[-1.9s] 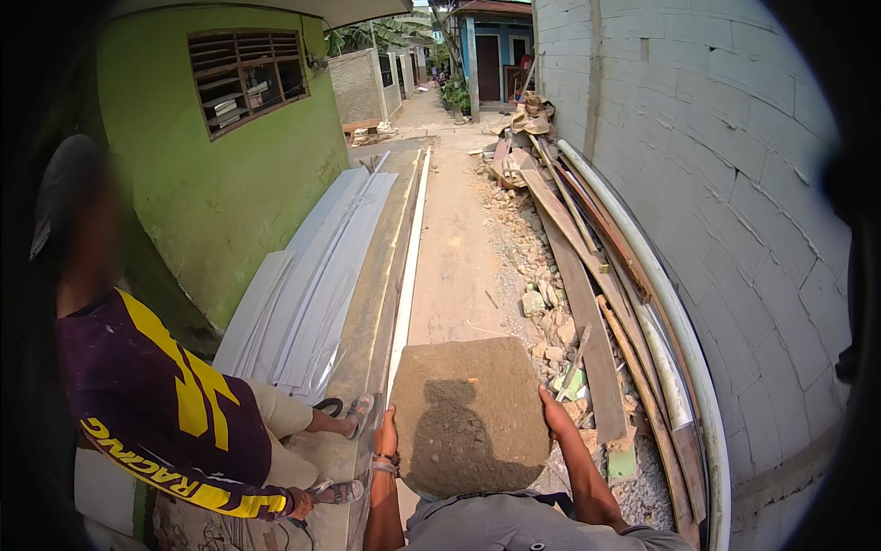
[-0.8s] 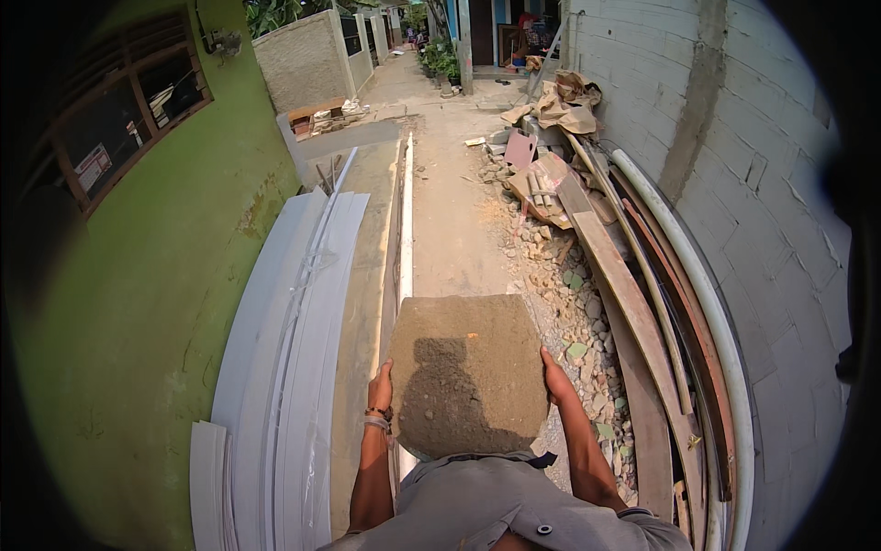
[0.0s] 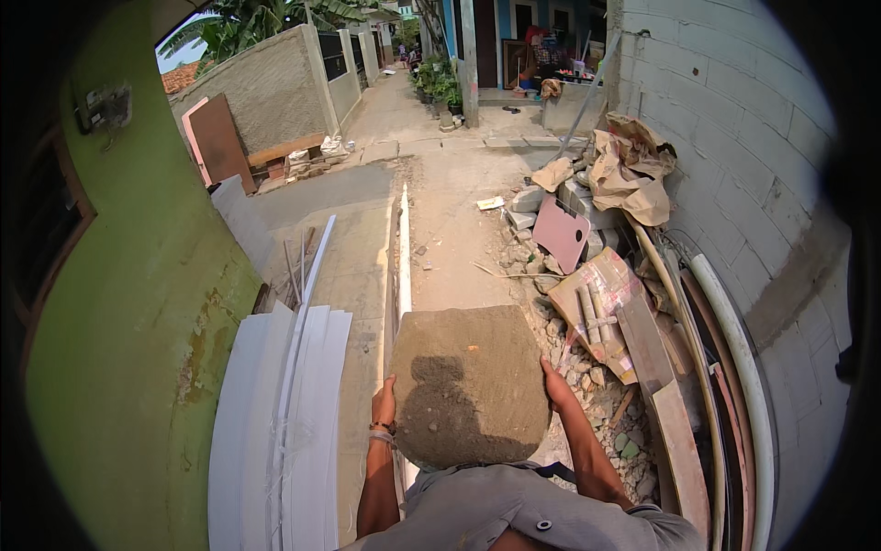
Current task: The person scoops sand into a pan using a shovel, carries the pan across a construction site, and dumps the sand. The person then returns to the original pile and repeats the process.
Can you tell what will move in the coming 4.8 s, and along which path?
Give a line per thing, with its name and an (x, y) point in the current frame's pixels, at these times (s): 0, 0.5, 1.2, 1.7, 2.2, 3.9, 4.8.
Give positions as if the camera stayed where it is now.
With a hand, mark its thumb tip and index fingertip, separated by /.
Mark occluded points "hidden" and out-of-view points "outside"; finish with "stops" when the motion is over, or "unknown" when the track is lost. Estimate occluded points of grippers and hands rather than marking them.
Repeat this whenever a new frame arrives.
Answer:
green plastic scoop pan: (469, 387) (452, 241) (435, 160) (415, 131) (375, 123) (240, 156) (190, 178)
left hand: (389, 373)/(398, 390) (399, 229)/(403, 248) (405, 156)/(404, 170) (391, 133)/(393, 141) (355, 127)/(360, 137) (227, 162)/(231, 168) (179, 186)/(183, 190)
right hand: (542, 355)/(532, 361) (505, 220)/(501, 234) (471, 147)/(469, 157) (439, 117)/(437, 126) (391, 109)/(390, 117) (248, 145)/(249, 152) (196, 167)/(197, 171)

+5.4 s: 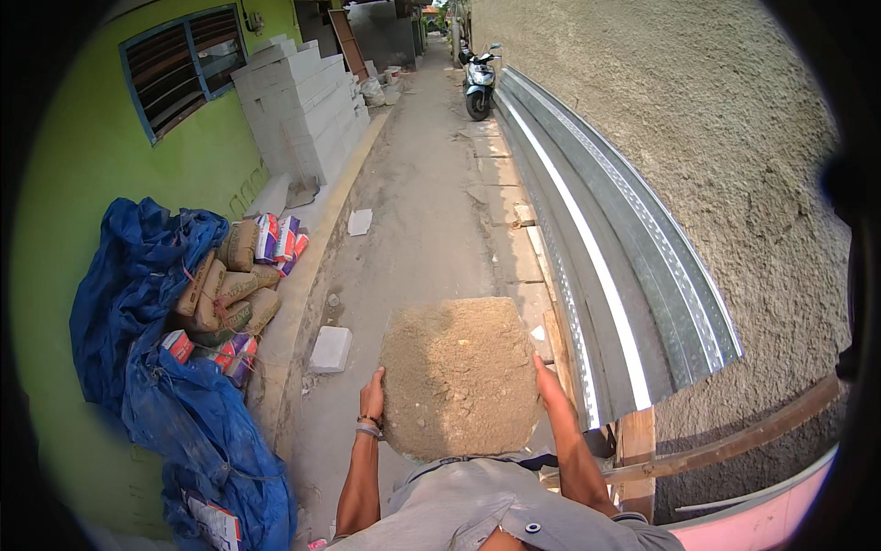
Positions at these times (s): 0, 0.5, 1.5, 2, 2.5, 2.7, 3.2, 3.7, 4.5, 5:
green plastic scoop pan: (460, 379) (456, 217) (446, 112) (447, 92) (443, 80) (442, 76) (435, 68) (432, 62) (430, 57) (428, 55)
left hand: (379, 370)/(387, 383) (402, 210)/(405, 231) (421, 106)/(419, 114) (427, 88)/(426, 94) (428, 75)/(427, 80) (427, 72)/(426, 77) (421, 66)/(420, 70) (420, 59)/(419, 62) stops
right hand: (536, 353)/(528, 364) (507, 197)/(502, 211) (478, 106)/(475, 115) (472, 86)/(469, 94) (466, 76)/(464, 82) (463, 73)/(462, 78) (452, 64)/(451, 69) (447, 58)/(447, 63) (444, 54)/(443, 57) (440, 51)/(439, 55)

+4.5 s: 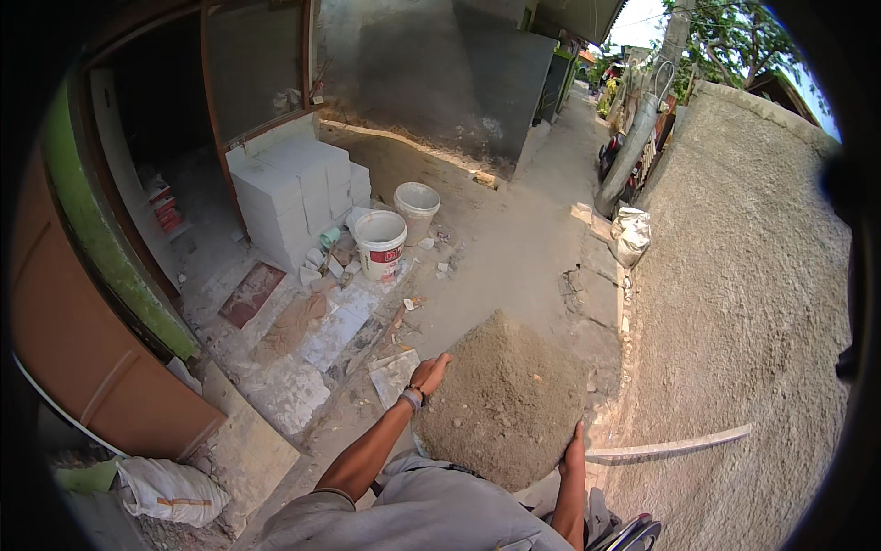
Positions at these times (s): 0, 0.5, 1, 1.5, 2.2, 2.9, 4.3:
green plastic scoop pan: (500, 401) (534, 274) (529, 199) (520, 159) (473, 132) (424, 110) (444, 147)
left hand: (447, 354)/(436, 376) (493, 240)/(489, 254) (498, 178)/(495, 190) (493, 145)/(492, 155) (450, 124)/(452, 134) (406, 103)/(404, 116) (448, 167)/(449, 173)
right hand: (581, 420)/(566, 416) (593, 284)/(579, 288) (573, 203)/(564, 210) (553, 161)/(546, 167) (493, 124)/(488, 131) (431, 105)/(431, 112) (433, 131)/(434, 133)

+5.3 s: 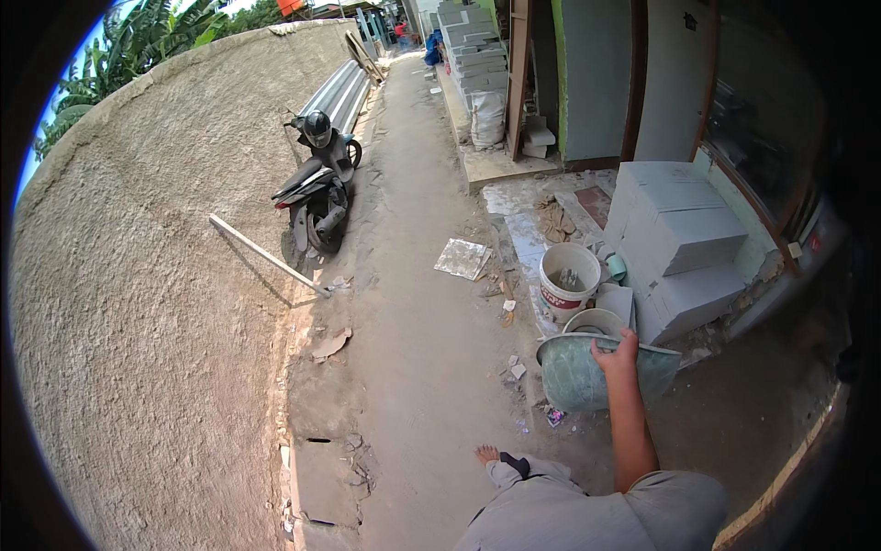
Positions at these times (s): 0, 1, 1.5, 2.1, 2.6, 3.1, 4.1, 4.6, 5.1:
green plastic scoop pan: (603, 372) (526, 371) (458, 300) (424, 172) (432, 201) (440, 179) (447, 147) (450, 126) (449, 97)
left hand: (390, 538)/(393, 537) (328, 403)/(335, 410) (319, 298)/(325, 303) (361, 260)/(365, 268) (323, 220)/(325, 226) (342, 222)/(344, 230) (369, 141)/(370, 147) (376, 140)/(378, 145) (387, 123)/(387, 128)
right hand: (624, 329)/(614, 333) (509, 341)/(518, 349) (483, 285)/(485, 296) (438, 177)/(443, 182) (445, 185)/(451, 197) (450, 171)/(454, 177) (444, 145)/(445, 148) (452, 123)/(451, 126) (448, 97)/(451, 99)

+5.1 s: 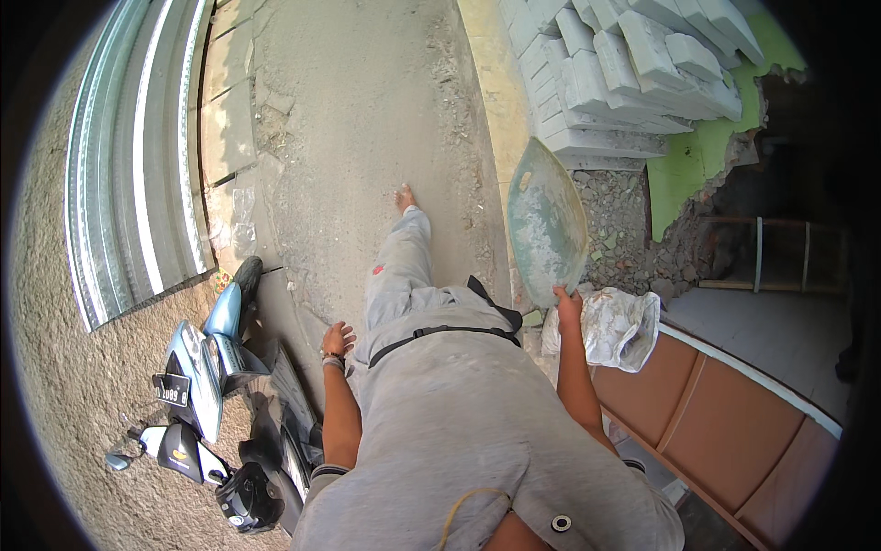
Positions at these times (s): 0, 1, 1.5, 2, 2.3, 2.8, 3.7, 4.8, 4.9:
green plastic scoop pan: (546, 225) (483, 75) outside outside outside outside outside hidden hidden
left hand: (342, 322)/(344, 322) (285, 123)/(291, 134) (261, 51)/(267, 60) outside outside outside outside unknown
right hand: (556, 285)/(558, 285) (500, 81)/(503, 94) outside outside outside outside outside unknown

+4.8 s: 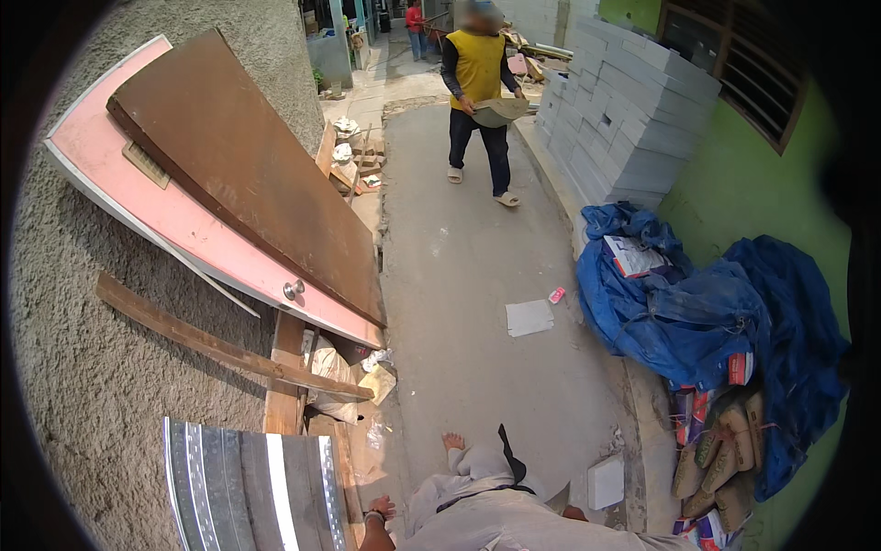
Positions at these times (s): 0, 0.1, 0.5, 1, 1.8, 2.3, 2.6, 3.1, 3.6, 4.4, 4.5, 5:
green plastic scoop pan: (557, 501) (548, 470) (511, 343) (470, 283) (479, 169) (467, 171) (470, 147) (489, 102) (465, 104) (482, 74) (483, 69) (473, 78)
left hand: (386, 495)/(391, 498) (386, 494)/(392, 498) (361, 388)/(364, 396) (349, 217)/(350, 221) (365, 191)/(366, 197) (393, 119)/(393, 124) (391, 135)/(391, 141) (400, 118)/(400, 120) (420, 78)/(419, 82) (424, 76)/(423, 80) (422, 72)/(421, 75) (442, 58)/(442, 60)
right hand: (560, 517)/(564, 515) (553, 484)/(559, 486) (532, 350)/(531, 363) (470, 297)/(476, 306) (489, 169)/(486, 182) (467, 170)/(463, 181) (477, 143)/(473, 153) (485, 104)/(488, 109) (462, 102)/(464, 107) (480, 72)/(481, 80) (478, 68)/(480, 74) (473, 76)/(470, 80)

